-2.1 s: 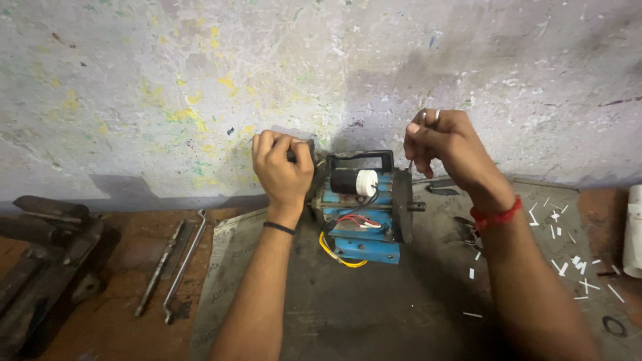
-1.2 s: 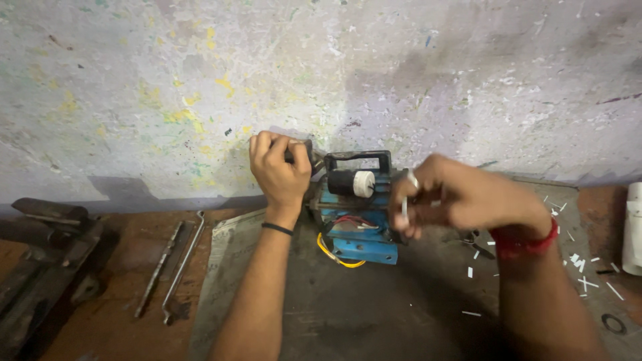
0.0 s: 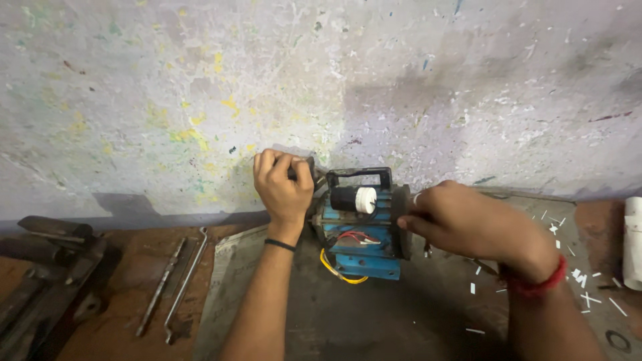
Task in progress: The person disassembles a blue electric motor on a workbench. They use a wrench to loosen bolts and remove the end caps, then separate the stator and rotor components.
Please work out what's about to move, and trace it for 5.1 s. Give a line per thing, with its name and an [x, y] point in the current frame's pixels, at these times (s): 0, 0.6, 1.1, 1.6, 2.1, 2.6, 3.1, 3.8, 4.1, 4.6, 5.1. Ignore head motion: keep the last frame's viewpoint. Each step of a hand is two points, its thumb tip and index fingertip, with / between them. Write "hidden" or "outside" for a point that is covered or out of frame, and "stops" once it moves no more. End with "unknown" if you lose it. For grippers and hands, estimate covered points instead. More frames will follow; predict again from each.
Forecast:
blue electric motor: [358, 224] [358, 224] [358, 224] [358, 224] [358, 224] [358, 224] [361, 222] [359, 229] [357, 234] stops
round dark motor end cap: [401, 219] [401, 219] [401, 219] [401, 219] [401, 219] [401, 219] [408, 218] [406, 229] [403, 240] [401, 243] [404, 238]
small silver wrench: [426, 244] [425, 242] [424, 243] [424, 242] [426, 210] hidden hidden [447, 227] stops
right hand: [400, 226]/[413, 229] [401, 230]/[402, 221] [400, 228]/[403, 222] [404, 231]/[404, 222] [407, 221]/[400, 207] [456, 244]/[458, 243] [450, 254]/[442, 245] [461, 204]/[454, 202] [456, 204]/[450, 201] [425, 264]/[422, 248] [414, 250]/[423, 240]

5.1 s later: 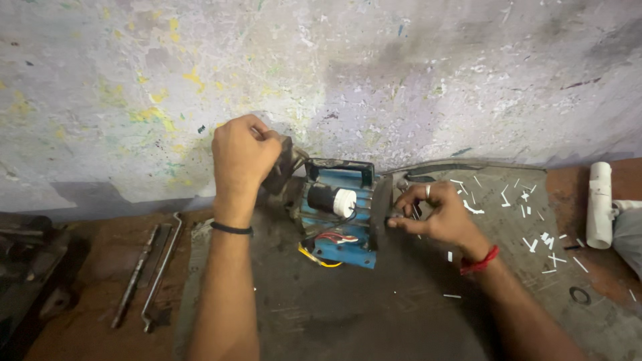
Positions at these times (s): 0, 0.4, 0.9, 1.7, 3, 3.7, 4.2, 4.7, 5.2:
blue electric motor: [336, 213] [347, 217] [355, 222] [363, 235] stops
round dark motor end cap: [381, 214] [393, 210] [404, 219] [406, 230] stops
thick steel rod: [135, 276] [135, 276] [135, 276] [135, 276] hidden [436, 268] [448, 157] [455, 172] [413, 189]
flat metal bar: [155, 256] [155, 256] [155, 256] [155, 256] hidden [420, 255] [400, 172] [400, 162] [397, 168]
left hand: [269, 134]/[268, 137] [276, 144]/[267, 146] [297, 143]/[290, 147] [224, 142]/[222, 138] [152, 201]/[146, 198] [424, 185]/[441, 179] [406, 134]/[414, 116] [435, 173]/[433, 127] [434, 170]/[429, 174]
right hand: [392, 225]/[400, 214] [407, 221]/[410, 211] [440, 188]/[431, 173] [411, 206]/[403, 194] [425, 180]/[421, 172] [445, 247]/[426, 218] [444, 179]/[442, 179] [440, 189]/[431, 182] [398, 215]/[402, 200]

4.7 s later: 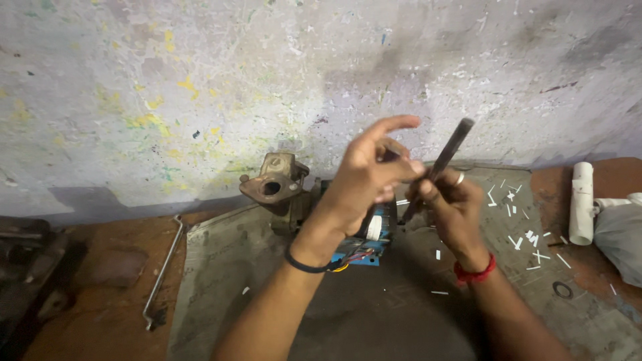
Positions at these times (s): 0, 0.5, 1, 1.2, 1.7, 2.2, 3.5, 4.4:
blue electric motor: [361, 231] [361, 231] [361, 231] [361, 231] [361, 231] [347, 221] stops
thick steel rod: [438, 168] [400, 184] [400, 183] [388, 172] [425, 135] [380, 118] [380, 141] [379, 145]
flat metal bar: [386, 158] [384, 165] [293, 183] [290, 193] [294, 234] [298, 279] stops
left hand: [417, 168]/[416, 126] [418, 166]/[414, 170] [315, 178]/[313, 179] [296, 206]/[297, 209] [331, 217]/[328, 212] [364, 208]/[333, 184] [359, 201]/[334, 188] [359, 200]/[333, 187]
right hand: [425, 186]/[417, 179] [387, 210]/[390, 196] [389, 203]/[411, 125] [386, 183]/[378, 118] [416, 126]/[437, 75] [372, 119]/[369, 70] [380, 132]/[375, 91] [381, 127]/[375, 89]

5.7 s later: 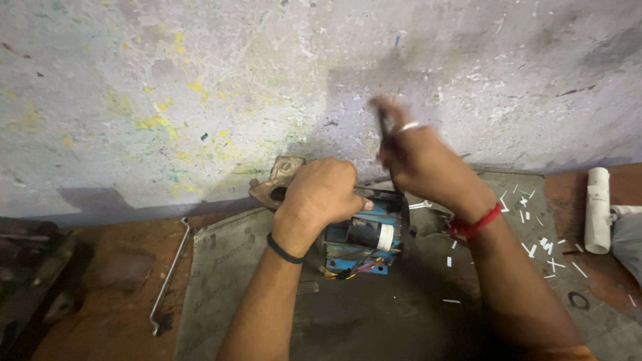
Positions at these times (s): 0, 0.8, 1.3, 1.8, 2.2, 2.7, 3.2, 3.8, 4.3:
thick steel rod: [388, 150] [393, 142] [388, 148] [388, 148] [386, 146] [407, 125] [392, 141] [397, 143] [437, 119]
right hand: [384, 149]/[382, 91] [391, 148]/[381, 128] [387, 152]/[377, 104] [387, 146]/[381, 102] [388, 142]/[379, 98] [400, 128]/[406, 81] [392, 137]/[392, 89] [398, 134]/[398, 88] [423, 114]/[463, 62]

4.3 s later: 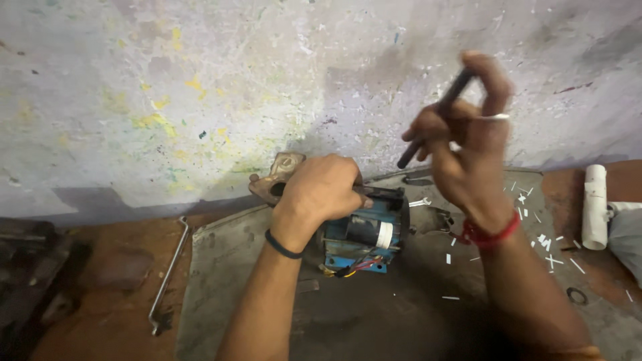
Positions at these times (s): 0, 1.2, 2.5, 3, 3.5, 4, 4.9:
blue electric motor: [357, 228] [340, 215] [339, 210] [337, 207] [337, 199] [335, 201] [337, 192]
round dark motor end cap: [404, 219] [382, 203] [386, 219] [381, 191] [377, 165] [379, 191] [378, 179]
thick steel rod: [436, 116] [436, 222] [349, 150] [349, 196] [360, 208] [352, 274] [334, 288]
left hand: [366, 205]/[351, 191] [338, 174]/[329, 158] [337, 166]/[326, 153] [333, 161]/[325, 150] [326, 148]/[324, 140] [349, 170]/[331, 146] [350, 165]/[322, 154]
right hand: [423, 112]/[462, 59] [443, 189]/[487, 154] [357, 171]/[340, 103] [364, 210]/[327, 176] [376, 208]/[355, 190] [350, 307]/[335, 334] [333, 313]/[302, 347]

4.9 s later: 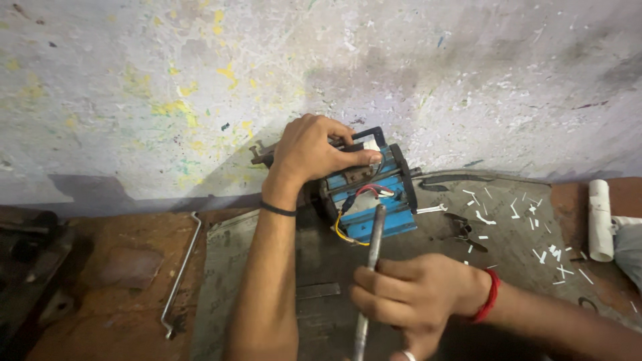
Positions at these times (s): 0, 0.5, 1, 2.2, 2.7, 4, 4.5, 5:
blue electric motor: [361, 189] [357, 185] [352, 182] [359, 186] [362, 187] [378, 212] stops
round dark motor end cap: [404, 178] [401, 172] [401, 164] [404, 172] [403, 171] [421, 201] [418, 200] [434, 200]
thick steel rod: [369, 281] [379, 219] [379, 204] [406, 262] [491, 189] hidden [507, 224] [507, 224]
left hand: [379, 162]/[347, 150] [373, 163]/[340, 151] [371, 158]/[339, 149] [370, 156]/[338, 147] [371, 156]/[339, 152] [405, 211]/[399, 173] [406, 208]/[400, 169] [404, 203]/[398, 168]
right hand: [365, 307]/[340, 339] [376, 259]/[347, 280] [365, 278]/[354, 296] [403, 304]/[400, 272] [492, 187]/[537, 179] [441, 205]/[439, 156] [404, 236]/[406, 165] [419, 228]/[426, 165]

